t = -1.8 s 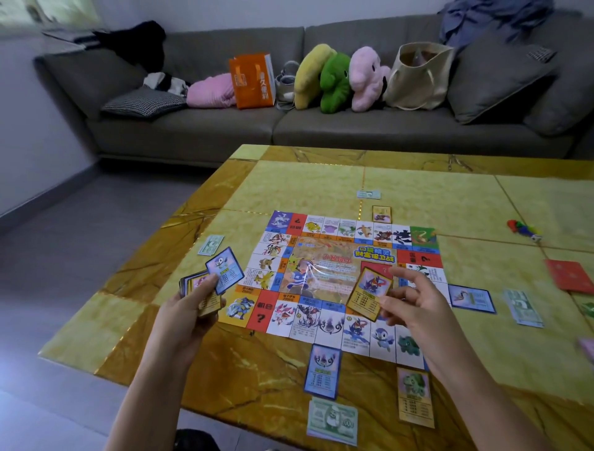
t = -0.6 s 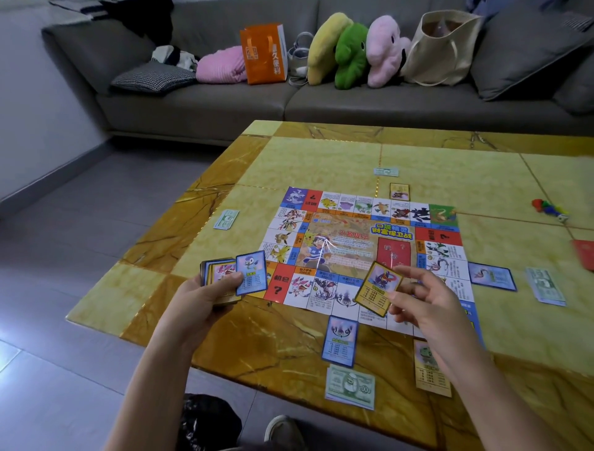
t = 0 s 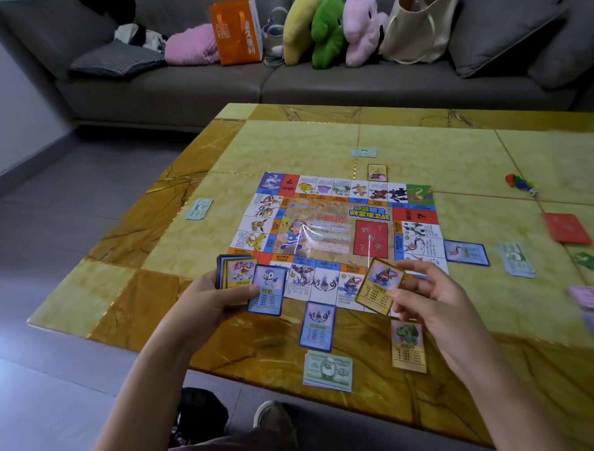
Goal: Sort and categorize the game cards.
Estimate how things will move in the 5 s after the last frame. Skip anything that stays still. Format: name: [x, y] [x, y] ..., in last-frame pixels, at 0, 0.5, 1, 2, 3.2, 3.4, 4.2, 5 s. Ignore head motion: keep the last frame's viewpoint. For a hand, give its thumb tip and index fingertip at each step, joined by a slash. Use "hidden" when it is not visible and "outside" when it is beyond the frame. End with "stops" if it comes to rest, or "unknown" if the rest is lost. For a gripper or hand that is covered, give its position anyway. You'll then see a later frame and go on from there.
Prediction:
stack of game cards: [234, 272] [262, 259] [293, 241] [273, 242] [268, 243] [268, 243] [266, 242] [311, 264]
yellow card with red creature: [380, 286] [473, 260] [465, 255] [369, 324] [357, 327] [356, 328] hidden [375, 335]
blue card with penguin: [267, 289] [288, 262] [317, 246] [299, 245] [296, 247] [296, 247] [294, 247] [375, 270]
left hand: [270, 286]/[258, 275] [279, 264]/[285, 260] [309, 246]/[311, 243] [291, 244]/[294, 242] [287, 246]/[291, 244] [287, 247]/[290, 244] [285, 247]/[288, 243] [329, 264]/[332, 265]
right hand: [388, 291]/[392, 265] [474, 261]/[471, 255] [461, 262]/[458, 246] [354, 322]/[360, 317] [353, 351]/[349, 323] [353, 350]/[348, 323] [311, 343]/[314, 316] [382, 268]/[378, 278]

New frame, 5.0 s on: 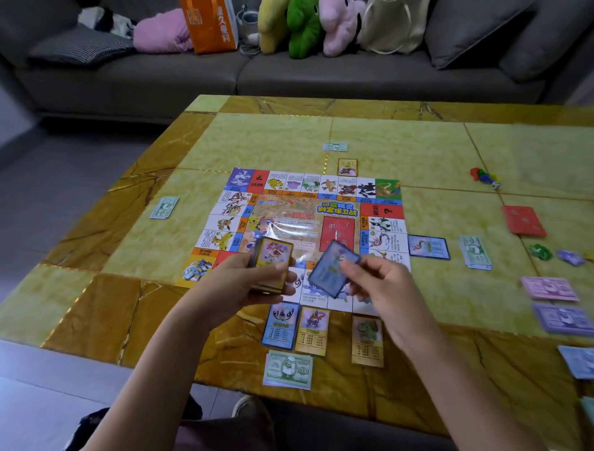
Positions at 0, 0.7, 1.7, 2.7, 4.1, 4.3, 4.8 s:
stack of game cards: [270, 264] [244, 242] [304, 310] [298, 306] [298, 295] [314, 299] [323, 308]
blue card with penguin: [334, 269] [347, 321] [343, 334] stops
yellow card with pink creature: [272, 264] [246, 242] [306, 311] [300, 307] [300, 296] [316, 300] [325, 309]
left hand: [286, 264]/[292, 264] [244, 236]/[261, 233] [310, 308]/[316, 313] [303, 305]/[311, 312] [302, 295]/[310, 298] [318, 298]/[331, 297] [327, 308]/[340, 311]
right hand: [341, 266]/[338, 276] [356, 301]/[346, 293] [345, 313]/[346, 312] [345, 312]/[348, 307] [368, 346]/[363, 322] [371, 349]/[363, 326] [378, 341]/[375, 320]

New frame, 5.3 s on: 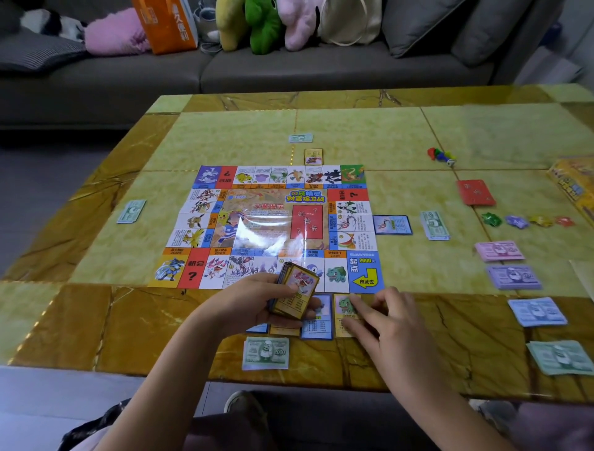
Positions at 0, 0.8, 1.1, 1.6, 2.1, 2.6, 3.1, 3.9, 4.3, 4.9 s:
stack of game cards: [294, 290] [266, 264] [234, 256] [214, 255] [200, 253] [217, 244] [149, 235] [144, 259] [123, 273] [110, 270]
yellow card with pink creature: [296, 291] [268, 265] [237, 256] [217, 254] [210, 251] [248, 251] [281, 233] [283, 236] [204, 285] [205, 310]
yellow card with blue creature: hidden hidden hidden hidden hidden hidden [175, 230] [170, 259] [151, 271] [141, 268]
blue card with dark winged creature: hidden hidden hidden hidden hidden [221, 242] [146, 231] [144, 257] [123, 272] [112, 269]
left hand: [298, 288]/[311, 293] [270, 261]/[286, 261] [237, 252]/[252, 251] [213, 247]/[234, 246] [203, 248]/[217, 243] [230, 239]/[245, 238] [165, 227]/[169, 227] [162, 255]/[169, 252] [140, 268]/[149, 262] [129, 265]/[138, 259]
right hand: [348, 319]/[354, 297] [345, 320]/[350, 290] [307, 330]/[301, 315] [294, 324]/[284, 310] [248, 239]/[243, 244] [243, 242]/[247, 241] [281, 224]/[282, 229] [292, 229]/[285, 231] [207, 273]/[220, 277] [202, 298]/[219, 287]

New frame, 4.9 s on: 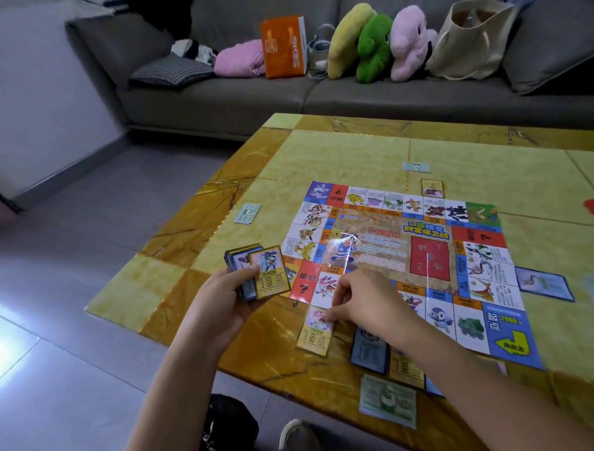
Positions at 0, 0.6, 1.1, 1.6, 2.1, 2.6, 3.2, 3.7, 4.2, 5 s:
stack of game cards: [243, 268] [290, 284] [339, 308] [366, 296] [384, 289] [457, 316] [448, 296] [377, 262] [242, 237] [216, 262]
yellow card with blue creature: [269, 272] [318, 302] [374, 337] [410, 319] [449, 320] [508, 321] [488, 300] [442, 289] [281, 307] [257, 322]
blue card with dark winged creature: [245, 267] [293, 286] [341, 312] [369, 298] [386, 291] [461, 318] [452, 299] [380, 263] [245, 237] [219, 262]
left hand: [260, 267]/[267, 262] [312, 294]/[310, 285] [372, 328]/[360, 316] [382, 290]/[380, 298] [382, 289]/[400, 291] [466, 322]/[479, 320] [462, 303]/[464, 300] [387, 265]/[391, 258] [252, 235]/[261, 228] [227, 260]/[233, 250]
right hand: [316, 317]/[333, 309] [357, 262]/[344, 283] [381, 305]/[380, 314] [407, 312]/[401, 305] [456, 326]/[446, 295] [527, 313]/[515, 295] [535, 295]/[515, 284] [461, 288]/[457, 276] [287, 289]/[302, 297] [258, 313]/[279, 284]

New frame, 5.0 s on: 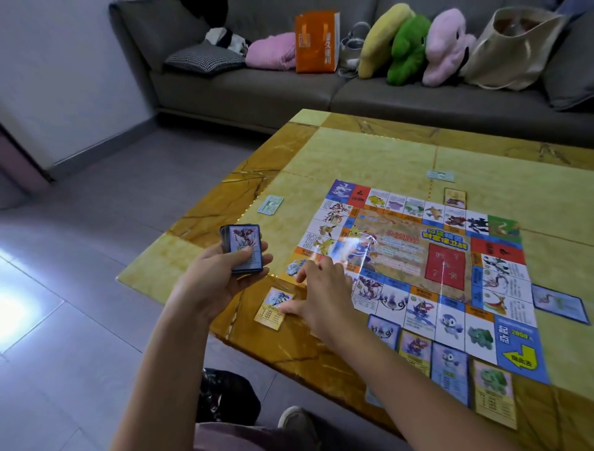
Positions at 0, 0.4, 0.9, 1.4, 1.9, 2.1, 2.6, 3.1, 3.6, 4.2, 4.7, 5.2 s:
stack of game cards: [242, 247] [254, 248] [288, 254] [338, 266] [338, 241] [318, 234] [347, 232] [330, 271] [313, 298] [315, 299] [314, 302] [307, 283]
blue card with dark winged creature: [245, 247] [257, 248] [293, 254] [370, 284] [448, 259] [452, 254] [438, 258] [424, 263] [351, 312] [351, 328] [353, 332] [354, 335]
blue card with orange creature: hidden hidden hidden [345, 266] [347, 238] [329, 232] [360, 231] [341, 272] [319, 300] [320, 302] [319, 305] [311, 287]
left hand: [252, 247]/[259, 238] [265, 249]/[271, 242] [291, 257]/[302, 251] [362, 290]/[354, 275] [339, 219]/[359, 234] [318, 224]/[333, 226] [349, 226]/[358, 229] [340, 265]/[337, 265] [323, 294]/[321, 293] [325, 294]/[320, 293] [324, 296]/[319, 295] [315, 277]/[310, 277]
right hand: [276, 300]/[297, 274] [280, 294]/[304, 264] [328, 253]/[321, 266] [391, 251]/[373, 265] [450, 244]/[444, 254] [453, 256]/[451, 248] [445, 256]/[438, 246] [431, 257]/[427, 255] [354, 297]/[355, 294] [349, 311]/[354, 302] [346, 320]/[354, 302] [334, 314]/[344, 297]

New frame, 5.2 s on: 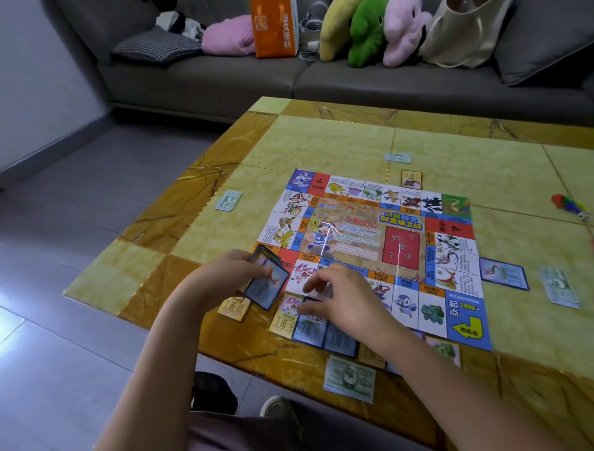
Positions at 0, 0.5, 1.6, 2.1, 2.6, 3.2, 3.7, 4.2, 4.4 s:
stack of game cards: [265, 278] [260, 265] [356, 267] [404, 267] [411, 267] [413, 275] [412, 258] [417, 277] [421, 275]
blue card with dark winged creature: [311, 326] [309, 328] [323, 308] stops
blue card with orange creature: [265, 283] [262, 270] [482, 255] [516, 298] [514, 291] [505, 293] [517, 292] stops
yellow card with dark green creature: hidden hidden [357, 267] [405, 270] [412, 270] [413, 277] [428, 286] [516, 231] [516, 232]
left hand: [272, 271]/[268, 272] [263, 258]/[259, 260] [354, 250]/[373, 258] [408, 252]/[420, 262] [414, 253]/[431, 262] [415, 258]/[430, 267] [430, 266]/[433, 271] [414, 260]/[427, 265] [415, 260]/[428, 265]
right hand: [291, 307]/[302, 289] [278, 315]/[293, 286] [490, 254]/[486, 259] [521, 293]/[531, 307] [519, 285]/[528, 308] [511, 285]/[556, 306] [438, 281]/[440, 292] [521, 233]/[522, 228] [518, 229]/[512, 220]

